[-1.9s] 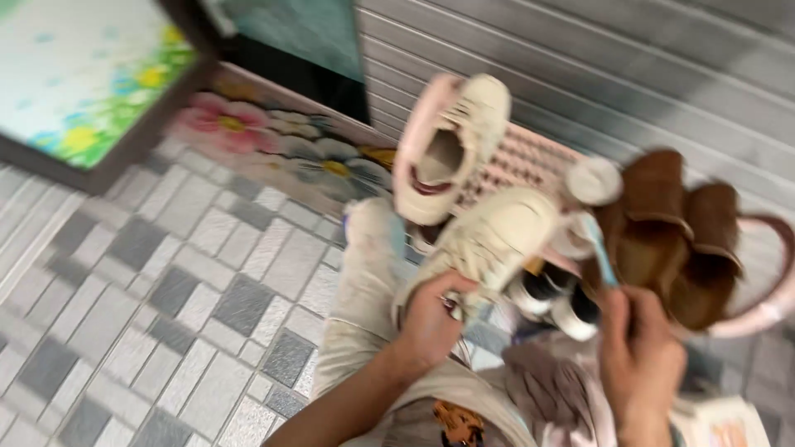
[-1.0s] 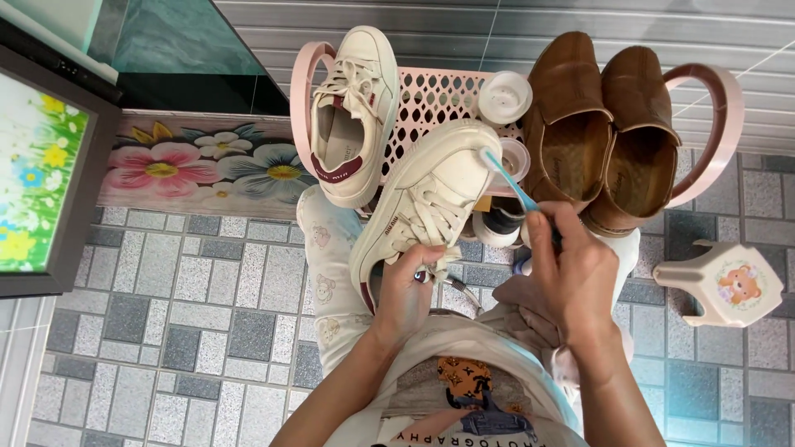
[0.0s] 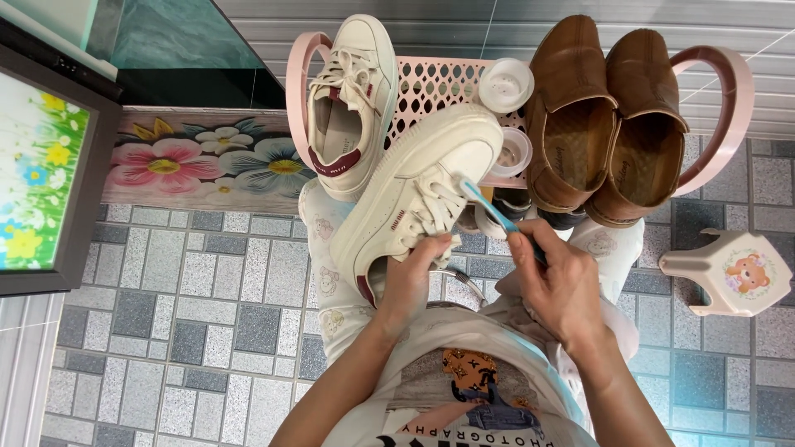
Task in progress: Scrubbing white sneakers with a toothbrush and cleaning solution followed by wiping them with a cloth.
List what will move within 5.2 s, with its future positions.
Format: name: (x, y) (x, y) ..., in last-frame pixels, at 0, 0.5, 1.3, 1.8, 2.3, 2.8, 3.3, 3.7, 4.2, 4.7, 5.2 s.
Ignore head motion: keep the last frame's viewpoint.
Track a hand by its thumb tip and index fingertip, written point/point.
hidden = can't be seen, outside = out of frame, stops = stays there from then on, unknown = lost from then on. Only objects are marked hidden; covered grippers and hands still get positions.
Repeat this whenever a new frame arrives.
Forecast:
white sneaker with maroon trim: (416, 195) (406, 205) (406, 208) (397, 205) (425, 186) (441, 195) (424, 191) (415, 182) (419, 180) (418, 180) (410, 177)
light blue toothbrush: (498, 217) (522, 176) (479, 212) (517, 178) (557, 174) (533, 157) (483, 208) (466, 188) (469, 153) (453, 168) (445, 185)
left hand: (443, 246)/(452, 237) (455, 244)/(460, 250) (455, 254)/(455, 252) (444, 252)/(443, 259) (395, 238)/(406, 228) (394, 232)/(411, 212) (385, 199)/(403, 186) (366, 178)/(387, 166) (399, 184)/(417, 167) (379, 171)/(410, 153) (366, 169)/(393, 151)
right hand: (514, 231)/(516, 229) (531, 204)/(527, 206) (513, 227)/(513, 227) (526, 212)/(523, 212) (573, 203)/(550, 220) (563, 168)/(560, 194) (503, 223)/(506, 224) (484, 215)/(491, 201) (475, 190)/(482, 168) (465, 205)/(468, 181) (456, 219)/(458, 198)

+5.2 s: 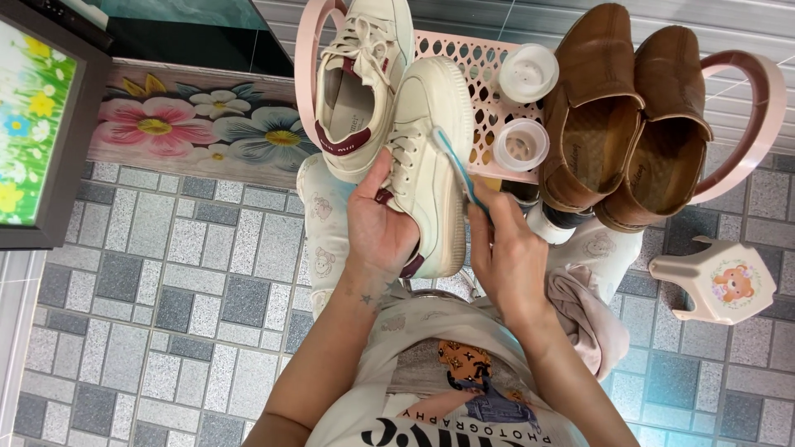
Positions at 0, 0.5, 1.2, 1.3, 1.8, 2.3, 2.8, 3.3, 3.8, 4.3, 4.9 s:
light blue toothbrush: (465, 176) (464, 161) (458, 153) (455, 183) (463, 129) (464, 131) (472, 129) (479, 143) (575, 76) (578, 82) (574, 113)
left hand: (381, 153)/(412, 135) (367, 152)/(400, 134) (362, 152)/(396, 131) (362, 153)/(394, 132) (367, 153)/(400, 133) (383, 162)/(416, 145) (385, 165)/(421, 147) (386, 166)/(418, 149) (379, 167)/(412, 146) (378, 168)/(405, 148) (379, 168)/(417, 149)
right hand: (473, 213)/(478, 192) (474, 200)/(478, 178) (472, 187)/(473, 161) (472, 217)/(472, 191) (477, 170)/(479, 146) (482, 171)/(480, 144) (490, 164)/(487, 140) (502, 180)/(501, 156) (594, 84)/(611, 81) (591, 89)/(604, 85) (583, 145)/(590, 132)

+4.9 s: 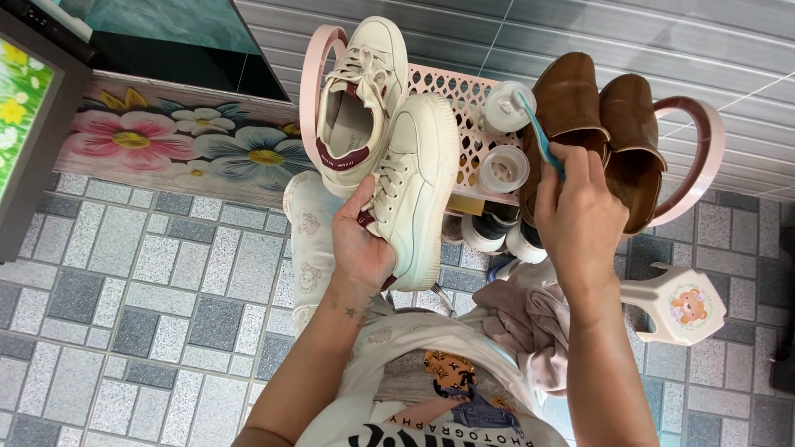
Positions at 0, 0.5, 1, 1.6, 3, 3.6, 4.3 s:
light blue toothbrush: (542, 139) (516, 156) (463, 162) (467, 147) (459, 200) (466, 206) (466, 195)
left hand: (368, 177)/(404, 162) (368, 176)/(404, 164) (366, 178)/(397, 164) (364, 178)/(396, 165) (416, 209)/(434, 195) stops
right hand: (549, 167)/(554, 156) (548, 153)/(540, 150) (492, 119)/(507, 132) (495, 112)/(513, 136) (472, 222)/(482, 221) (476, 228)/(486, 225) (481, 215)/(488, 208)

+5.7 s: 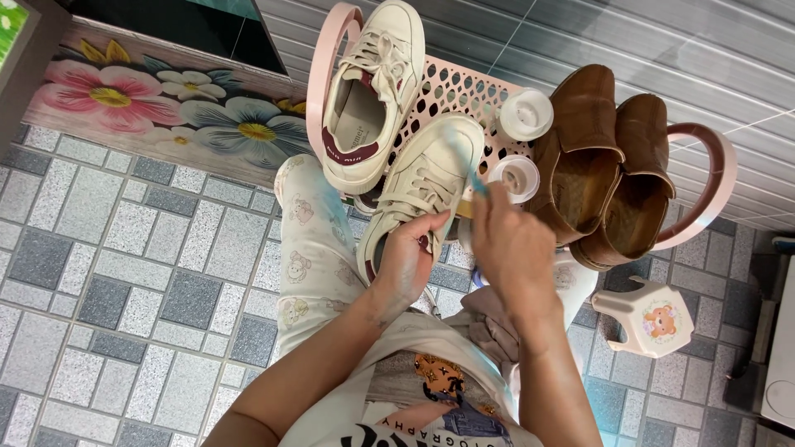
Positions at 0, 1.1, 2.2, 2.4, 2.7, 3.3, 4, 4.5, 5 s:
white sneaker with maroon trim: (421, 194) (423, 194) (435, 169) (450, 166) (442, 155) (445, 150) stops
light blue toothbrush: (473, 178) (479, 184) (482, 204) (490, 165) (464, 223) (457, 216) (484, 158) (480, 163) (470, 184)
left hand: (436, 214)/(448, 205) (460, 229)/(467, 210) (428, 178)/(444, 164) (414, 150)/(445, 140) (396, 129)/(430, 120) (404, 134)/(433, 122) (407, 130)/(441, 124) stops
right hand: (479, 195)/(491, 200) (487, 212)/(498, 217) (486, 233)/(476, 235) (488, 205)/(485, 211) (475, 250)/(476, 259) (469, 234)/(477, 243) (491, 185)/(501, 198) (490, 189)/(500, 199) (484, 206)/(493, 210)

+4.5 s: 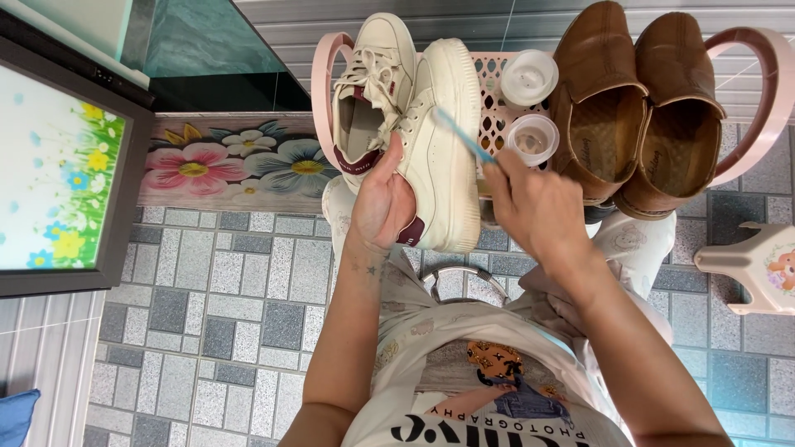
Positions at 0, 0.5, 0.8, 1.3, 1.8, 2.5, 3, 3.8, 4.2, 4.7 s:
light blue toothbrush: (473, 147) (469, 171) (472, 186) (476, 148) (483, 158) (493, 163) (498, 205) (496, 151) (493, 202) (491, 145)
right hand: (488, 170)/(504, 177) (487, 188)/(500, 190) (491, 207)/(504, 212) (492, 176)/(504, 177) (501, 180)/(511, 184) (509, 188)/(521, 195) (512, 224)/(522, 227) (505, 180)/(511, 173) (508, 221)/(516, 224) (504, 174)/(512, 169)

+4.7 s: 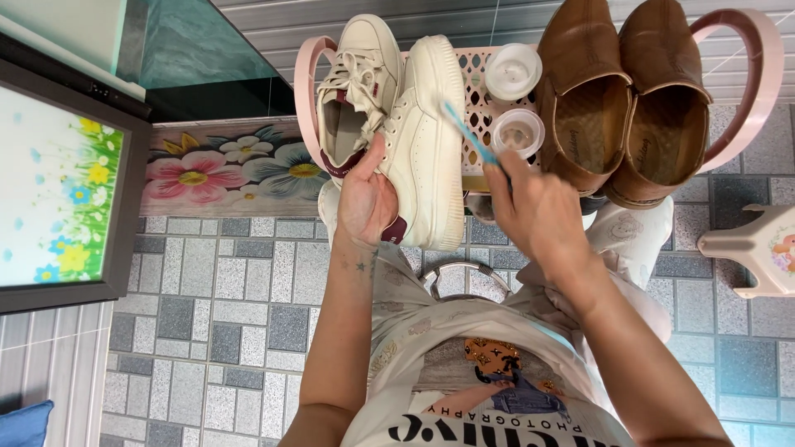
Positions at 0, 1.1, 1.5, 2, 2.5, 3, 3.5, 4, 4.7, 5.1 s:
light blue toothbrush: (477, 144) (474, 140) (477, 136) (448, 149) (461, 103) (453, 135) (437, 179) (447, 198) (459, 136) (450, 210)
right hand: (491, 173)/(500, 167) (490, 163)/(502, 165) (491, 154)/(507, 157) (465, 162)/(483, 166) (474, 131)/(493, 131) (467, 159)/(484, 155) (458, 189)/(477, 190) (467, 213)/(485, 217) (473, 155)/(494, 158) (468, 227)/(489, 229)

